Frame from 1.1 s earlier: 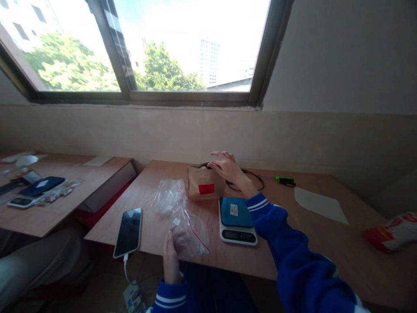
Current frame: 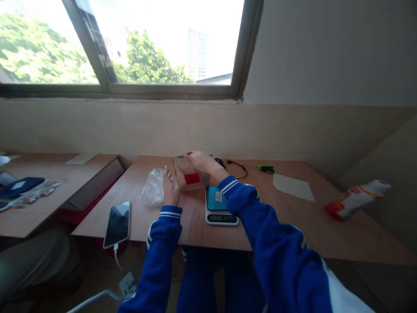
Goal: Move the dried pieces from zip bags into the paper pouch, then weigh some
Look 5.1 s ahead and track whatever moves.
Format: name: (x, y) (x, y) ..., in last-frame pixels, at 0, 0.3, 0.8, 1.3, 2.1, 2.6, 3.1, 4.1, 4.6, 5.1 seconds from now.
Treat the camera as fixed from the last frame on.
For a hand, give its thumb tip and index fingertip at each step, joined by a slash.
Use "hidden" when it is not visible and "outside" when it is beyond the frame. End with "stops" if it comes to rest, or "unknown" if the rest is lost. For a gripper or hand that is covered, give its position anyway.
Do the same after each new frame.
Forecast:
left hand: (177, 178)/(167, 167) (181, 197)/(177, 187) (185, 238)/(191, 235) (186, 216)/(189, 211) (186, 221)/(190, 219) (187, 222)/(191, 220) (184, 235)/(188, 233) (180, 232)/(184, 228) (172, 198)/(171, 196) (198, 169)/(199, 160)
right hand: (184, 158)/(187, 162) (197, 156)/(194, 160) (265, 237)/(262, 236) (272, 249)/(272, 250) (256, 259)/(255, 262) (231, 287)/(232, 296) (236, 284)/(235, 290) (234, 293)/(238, 301) (230, 285)/(231, 292) (230, 269)/(229, 287)

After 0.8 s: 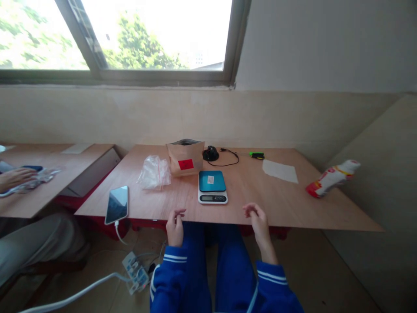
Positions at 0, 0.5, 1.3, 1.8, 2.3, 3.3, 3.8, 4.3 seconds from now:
left hand: (179, 214)/(184, 211) (180, 196)/(183, 193) (180, 200)/(184, 199) (180, 201)/(184, 200) (178, 211)/(181, 210) (174, 209)/(177, 206) (166, 181)/(166, 179) (189, 152)/(191, 144)
right hand: (249, 210)/(246, 210) (255, 221)/(255, 222) (240, 229)/(239, 231) (219, 253)/(219, 259) (223, 250)/(222, 255) (221, 255)/(223, 261) (218, 251)/(219, 256) (216, 234)/(215, 248)

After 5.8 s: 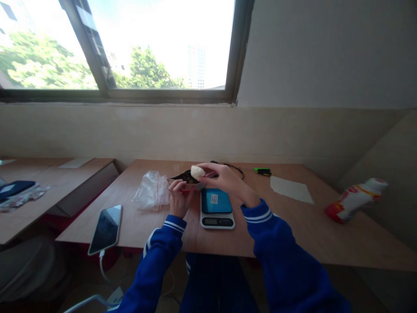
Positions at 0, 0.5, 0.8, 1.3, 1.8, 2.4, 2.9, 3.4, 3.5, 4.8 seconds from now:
brown paper pouch with red label: (186, 183) (191, 179) (192, 183) (186, 189) (187, 188) (194, 181) (192, 174) (193, 176) (192, 176) (188, 172)
cream dried slices with dark rind: (197, 172) (215, 198) (217, 199) (217, 199) (217, 199) (217, 199) (217, 199) (217, 199) (217, 199) (243, 204)
brown dried slice: hidden hidden hidden hidden hidden (227, 180) (227, 199) (227, 201) (227, 201) (252, 212)
left hand: (192, 189)/(184, 182) (191, 184)/(189, 178) (190, 188)/(193, 183) (195, 201)/(199, 197) (199, 199)/(199, 196) (196, 186)/(193, 184) (192, 172)/(188, 169) (191, 176)/(190, 173) (190, 176)/(190, 173) (176, 180)/(174, 167)
right hand: (199, 180)/(194, 169) (216, 196)/(214, 190) (218, 182)/(215, 175) (196, 191)/(186, 189) unknown

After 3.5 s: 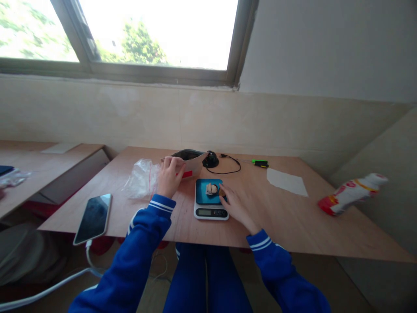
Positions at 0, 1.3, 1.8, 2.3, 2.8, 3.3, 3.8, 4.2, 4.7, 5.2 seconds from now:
cream dried slices with dark rind: (212, 190) (239, 196) (240, 196) (240, 196) (240, 196) (240, 196) (240, 196) (240, 196) (234, 192) (225, 180)
brown dried slice: (222, 193) (247, 204) (252, 206) stops
left hand: (184, 166)/(184, 163) (169, 170)/(166, 156) (201, 276)/(204, 285) (211, 278)/(218, 280) stops
right hand: (221, 196)/(218, 185) (241, 202)/(239, 191) (227, 213)/(220, 209) (223, 215)/(216, 211) (235, 211)/(227, 203) (236, 211)/(239, 196) (237, 211)/(239, 197) (236, 212)/(238, 199) (234, 194)/(231, 184) (221, 181)/(221, 175)

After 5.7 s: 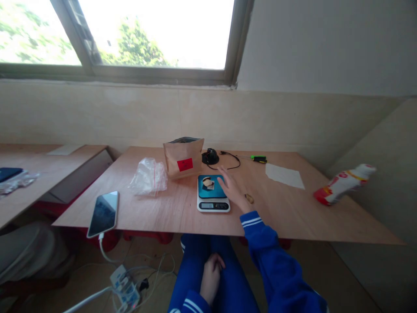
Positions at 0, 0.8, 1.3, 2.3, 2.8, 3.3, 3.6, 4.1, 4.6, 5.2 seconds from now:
brown paper pouch with red label: (184, 158) (184, 158) (184, 158) (184, 158) (184, 158) (184, 158) (185, 157) (185, 161) (182, 167) (188, 162)
brown dried slice: (249, 198) (250, 200) (247, 196) (218, 182) stops
left hand: (217, 266)/(224, 268) (218, 266)/(225, 267) (217, 265)/(222, 267) (218, 265)/(223, 268) (218, 266)/(225, 270) (181, 153)/(181, 136) (184, 157)/(187, 154) (182, 160)/(185, 159) (190, 175)/(191, 175) (180, 164)/(179, 161)
right hand: (220, 180)/(218, 169) (248, 201)/(247, 195) (243, 195)/(244, 190) (258, 196)/(253, 199) (256, 196)/(251, 199) (242, 182)/(236, 184) (205, 142)/(197, 141) (196, 152)/(188, 157) (191, 170)/(190, 167) (215, 161)/(213, 149)

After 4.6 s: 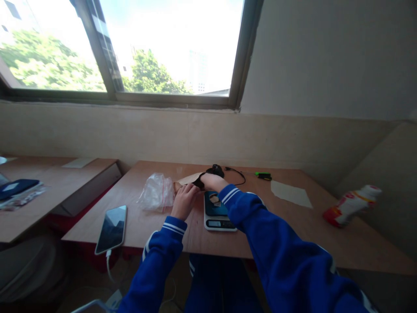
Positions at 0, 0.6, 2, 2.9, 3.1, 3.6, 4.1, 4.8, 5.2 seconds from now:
dark-edged dried slices: hidden (227, 170) (222, 203) stops
round pale dried slice: hidden hidden hidden hidden hidden hidden hidden (204, 183) (218, 168)
left hand: (198, 191)/(199, 191) (190, 181)/(189, 178) (190, 178)/(191, 176) (191, 187)/(193, 187) (191, 192)/(195, 192) (195, 197)/(198, 197) (194, 197)/(196, 196) (191, 188)/(190, 185) (188, 178)/(187, 176)
right hand: (199, 187)/(198, 183) (223, 179)/(221, 168) (243, 181)/(237, 178) (218, 179)/(209, 178) (205, 186)/(196, 188) unknown

